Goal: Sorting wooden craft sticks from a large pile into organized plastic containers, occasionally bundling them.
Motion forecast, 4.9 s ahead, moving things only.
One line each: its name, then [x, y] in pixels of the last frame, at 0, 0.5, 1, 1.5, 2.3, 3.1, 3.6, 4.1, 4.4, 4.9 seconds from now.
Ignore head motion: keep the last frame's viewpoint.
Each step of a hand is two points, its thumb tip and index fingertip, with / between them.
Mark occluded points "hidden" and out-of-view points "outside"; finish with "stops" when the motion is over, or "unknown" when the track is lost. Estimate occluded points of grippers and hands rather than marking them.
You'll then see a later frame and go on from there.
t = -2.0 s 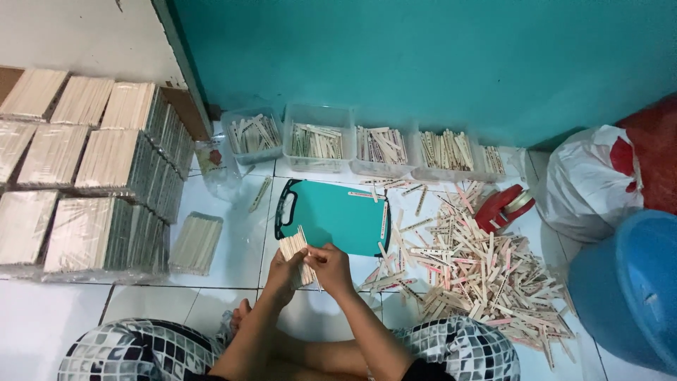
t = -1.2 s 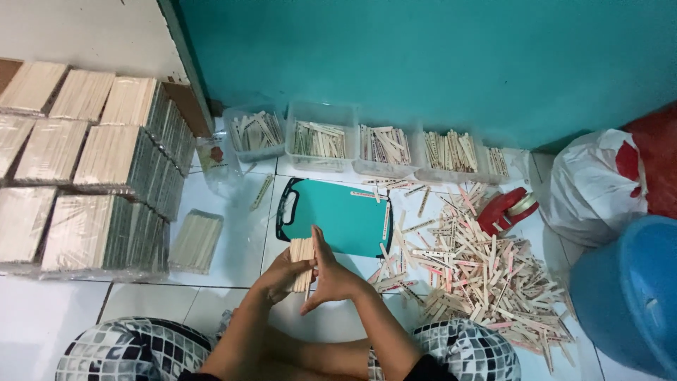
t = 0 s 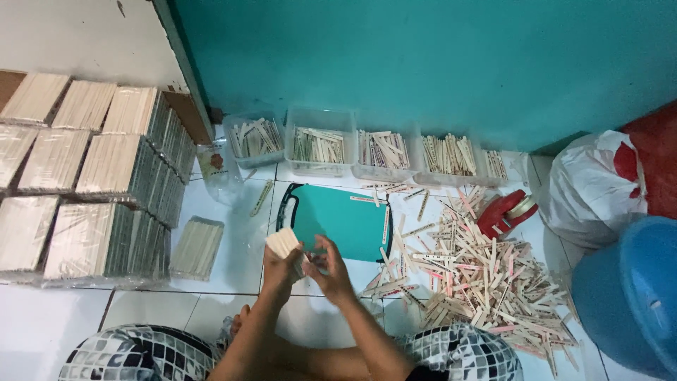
bundle of wooden craft sticks: [286, 248] [309, 246] [298, 255] [351, 228] [336, 237] [326, 245] [324, 247] [332, 242] stops
left hand: [301, 245]/[286, 239] [298, 240]/[290, 238] [293, 244]/[298, 245] [252, 228]/[243, 214] [288, 245]/[287, 251] [289, 241]/[285, 232] [271, 231]/[281, 235] [274, 235]/[293, 235] [275, 237]/[296, 231] [266, 241]/[297, 236]
right hand: [301, 263]/[316, 236] [322, 252]/[326, 245] [311, 253]/[314, 249] [366, 229]/[365, 229] [352, 236]/[350, 235] [341, 244]/[345, 240] [337, 250]/[344, 243] [344, 247]/[351, 241] stops

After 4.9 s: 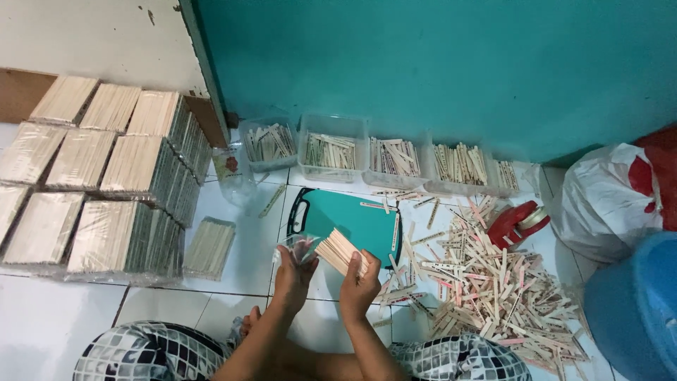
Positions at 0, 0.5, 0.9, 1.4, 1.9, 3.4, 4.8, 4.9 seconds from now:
bundle of wooden craft sticks: [342, 252] [343, 252] [328, 259] [330, 258] [321, 264] [298, 263] stops
small clear plastic bag: [297, 250] [295, 247] [287, 244] [282, 250] [289, 250] [283, 250] [287, 250] [288, 253]
left hand: [277, 246]/[307, 242] [288, 249]/[310, 240] [286, 248]/[301, 238] [289, 247]/[309, 236] [301, 246]/[310, 252] [295, 250]/[301, 248] [299, 247]/[303, 246] [303, 248]/[306, 249]
right hand: [355, 258]/[361, 252] [356, 258]/[362, 252] [344, 262]/[350, 256] [346, 262]/[347, 259] [333, 265]/[340, 260] [325, 263]/[324, 258] [324, 266]/[322, 256] [315, 269]/[315, 259]

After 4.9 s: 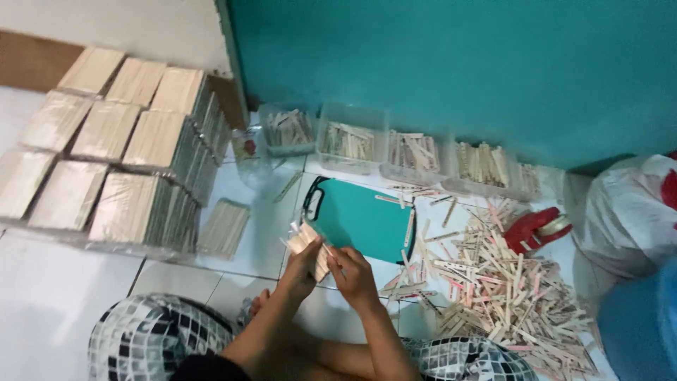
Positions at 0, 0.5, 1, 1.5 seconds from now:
small clear plastic bag: [301, 242] [309, 252] stops
left hand: [316, 238]/[319, 239] [323, 250]/[319, 252] [322, 252]/[320, 255] [315, 251]/[323, 255]
right hand: [328, 260]/[329, 250] [320, 272]/[328, 252] [314, 288]/[327, 255] [320, 280]/[331, 256]

